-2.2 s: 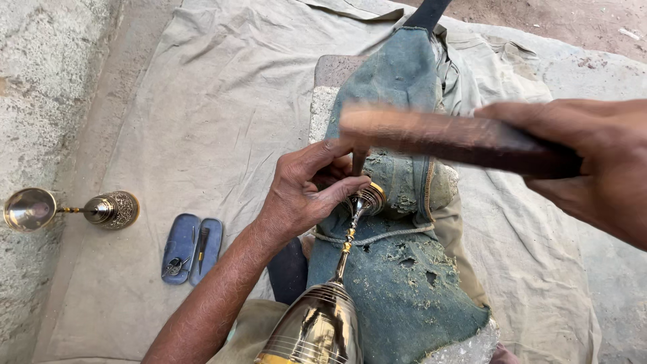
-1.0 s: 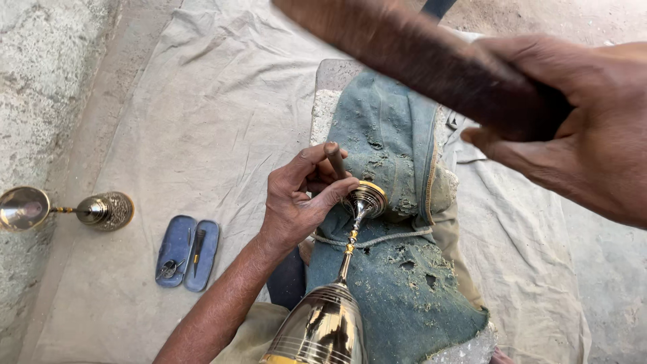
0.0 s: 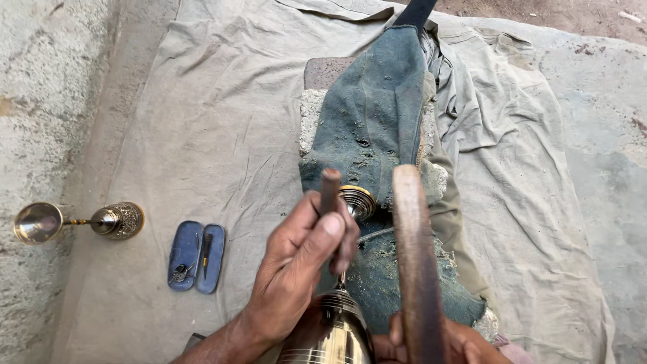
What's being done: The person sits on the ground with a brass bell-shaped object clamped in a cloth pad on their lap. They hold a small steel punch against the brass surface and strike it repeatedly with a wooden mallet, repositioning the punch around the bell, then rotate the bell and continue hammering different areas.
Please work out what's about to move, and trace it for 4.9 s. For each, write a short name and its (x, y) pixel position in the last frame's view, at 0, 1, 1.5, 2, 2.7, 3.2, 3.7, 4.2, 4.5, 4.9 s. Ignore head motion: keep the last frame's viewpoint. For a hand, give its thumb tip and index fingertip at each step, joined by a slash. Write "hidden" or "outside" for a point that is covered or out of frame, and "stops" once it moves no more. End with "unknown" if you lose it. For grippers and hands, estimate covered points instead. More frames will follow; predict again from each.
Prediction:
wooden mallet stick: (419, 268) (537, 194) (510, 176) (540, 148) (537, 132) (481, 158) (487, 137) (470, 146) (468, 117) (440, 101)
steel punch: (330, 194) (373, 159) (381, 162) (387, 166) (387, 166) (378, 162) (372, 159) (363, 161) (360, 154) (352, 155)
brass goblet with ringed bowl: (336, 301) (321, 288) stops
left hand: (330, 222)/(346, 228) (375, 189)/(385, 149) (377, 193)/(395, 146) (377, 194)/(397, 147) (376, 193)/(395, 152) (374, 189)/(379, 148) (374, 188)/(378, 145) (367, 184)/(367, 141) (365, 184)/(361, 141) (362, 184)/(355, 143)
right hand: (473, 344)/(396, 336) (512, 277)/(524, 218) (498, 250)/(512, 197) (514, 222)/(532, 141) (509, 205)/(521, 131) (507, 190)/(498, 129) (508, 185)/(500, 123) (501, 172)/(489, 110) (494, 160)/(487, 96) (484, 150)/(471, 88)

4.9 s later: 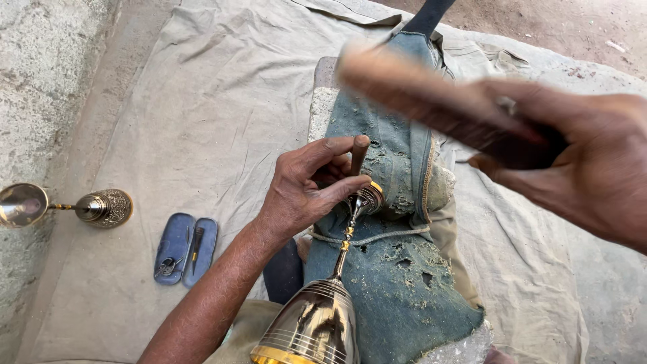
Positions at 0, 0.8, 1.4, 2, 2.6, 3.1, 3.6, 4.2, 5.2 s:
wooden mallet stick: (450, 109) (420, 122) (410, 131) (430, 272) (453, 264) (611, 218) (506, 182) (539, 144) (495, 131)
steel punch: (358, 157) (344, 156) (319, 166) (334, 236) (360, 157) (379, 156) (396, 164) (395, 165) (381, 154)
brass goblet with ringed bowl: (328, 287) (328, 287) (328, 287) (341, 301) (321, 278) stops
left hand: (366, 186)/(363, 145) (359, 181)/(348, 146) (340, 179)/(323, 142) (355, 262)/(370, 241) (371, 185)/(372, 160) (375, 186)/(388, 140) (386, 189)/(405, 143) (386, 189)/(405, 146) (380, 183)/(387, 135)
right hand: (490, 161)/(482, 99) (482, 147)/(458, 87) (476, 175)/(464, 123) (444, 351)/(404, 348) (446, 334)/(416, 290) (541, 306)/(551, 255) (506, 245)/(524, 212) (520, 220)/(540, 196) (511, 193)/(528, 172)

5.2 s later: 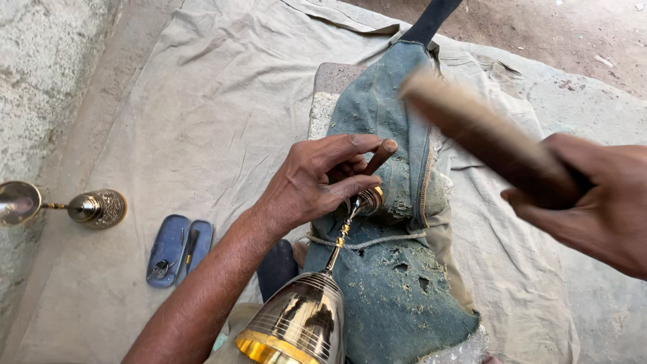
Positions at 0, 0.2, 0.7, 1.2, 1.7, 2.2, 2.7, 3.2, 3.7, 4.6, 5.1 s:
wooden mallet stick: (490, 140) (470, 155) (470, 94) (429, 111) (451, 93) (407, 242) (415, 233) (399, 224) (388, 222) (525, 220) (524, 185)
steel punch: (379, 159) (375, 161) (362, 155) (353, 153) (342, 153) (222, 278) (264, 225) (297, 185) (380, 137) (397, 179) (411, 187)
left hand: (378, 188)/(386, 140) (375, 188)/(383, 145) (368, 184)/(365, 142) (361, 180)/(354, 147) (357, 178)/(347, 140) (244, 306)/(253, 274) (290, 358)/(315, 336) (282, 199)/(301, 183) (381, 166)/(380, 151) (389, 208)/(416, 168) (396, 207)/(424, 172)
right hand: (506, 200)/(523, 180) (523, 203)/(532, 186) (503, 178)/(511, 154) (489, 167)/(509, 144) (452, 147)/(466, 103) (406, 326)/(413, 301) (399, 278)/(393, 251) (390, 272)/(384, 252) (387, 277)/(377, 256) (476, 285)/(476, 247) (496, 228)/(506, 210)

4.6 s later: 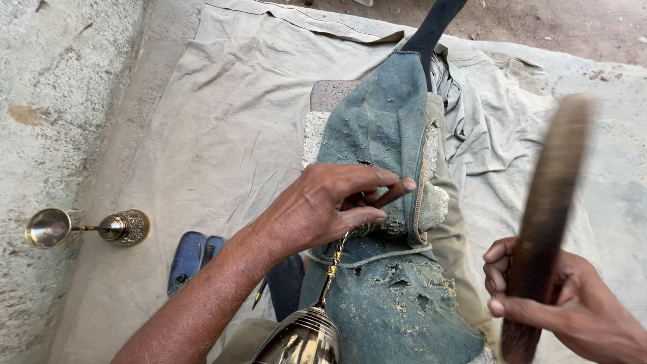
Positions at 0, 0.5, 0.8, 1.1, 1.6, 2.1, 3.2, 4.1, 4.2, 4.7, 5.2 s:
wooden mallet stick: (544, 231) (540, 192) (496, 198) (572, 185) (544, 167) (483, 185) (468, 159) (454, 135) (503, 62) (573, 52) (509, 254)
steel punch: (392, 194) (406, 201) (401, 199) (403, 197) (399, 194) (385, 191) (367, 183) (356, 179) (356, 174) (348, 172) (280, 178)
left hand: (386, 223)/(410, 182) (393, 222)/(419, 186) (391, 223)/(412, 184) (387, 221)/(414, 183) (386, 220)/(402, 175) (380, 215)/(392, 172) (370, 209)/(370, 167) (367, 204)/(360, 161) (365, 201)/(361, 157) (363, 198)/(352, 158) (305, 196)/(292, 171)
right hand: (491, 302)/(491, 260) (511, 239)/(521, 220) (524, 228)/(532, 200) (526, 229)/(542, 198) (534, 219)/(539, 185) (539, 223)/(528, 190) (541, 186)/(527, 154) (533, 159)/(524, 138) (530, 150)/(522, 127) (499, 114)/(485, 80) (488, 276)/(494, 257)

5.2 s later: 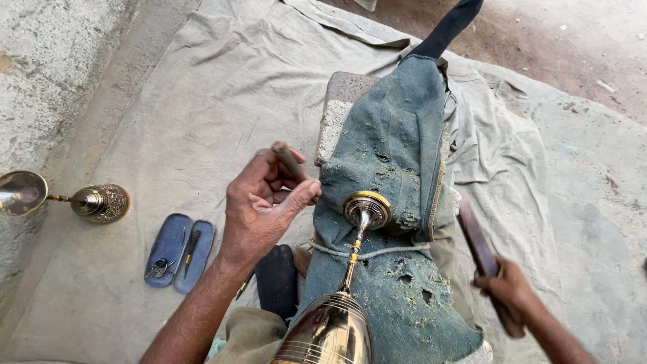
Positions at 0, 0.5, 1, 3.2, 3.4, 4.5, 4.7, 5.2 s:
wooden mallet stick: (485, 261) (549, 171) (461, 137) hidden hidden (460, 305) stops
steel punch: (291, 164) (338, 162) (354, 174) hidden hidden hidden hidden hidden
brass goblet with ringed bowl: (340, 299) (340, 299) (340, 299) hidden (599, 313) (358, 225) (361, 224) (376, 230)
grey rope: (372, 254) (372, 254) (372, 254) (372, 254) (371, 258) (365, 302) (356, 247) (385, 240)
left hand: (316, 185)/(304, 159) (359, 185)/(345, 161) (367, 196)/(366, 163) (359, 223)/(364, 215) (339, 224)/(342, 218) (329, 289)/(343, 288) (331, 239)/(314, 226) (362, 287)/(342, 222)
right hand: (465, 281)/(471, 264) (509, 225)/(521, 197) (549, 154)/(528, 121) unknown

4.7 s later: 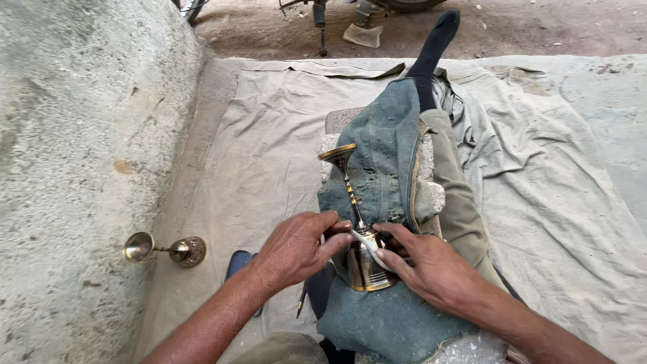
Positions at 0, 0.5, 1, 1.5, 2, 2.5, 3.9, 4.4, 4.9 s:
brass goblet with ringed bowl: (361, 224) (374, 227) stops
grey rope: (368, 247) (392, 237) (375, 229) (363, 228) (379, 225) (384, 222) stops
left hand: (352, 246)/(338, 239) (384, 283)/(367, 233) (325, 266)/(321, 240) (260, 257)/(283, 256) (316, 266)/(321, 248) (151, 258)/(146, 238) (287, 300)/(282, 295) (313, 269)/(306, 264) (293, 257)/(286, 257)
right hand: (384, 256)/(386, 230) (426, 229)/(419, 173) (416, 354)/(398, 316) outside/(393, 347) (408, 363)/(398, 341) (409, 363)/(400, 336) (496, 292)/(507, 270) stops

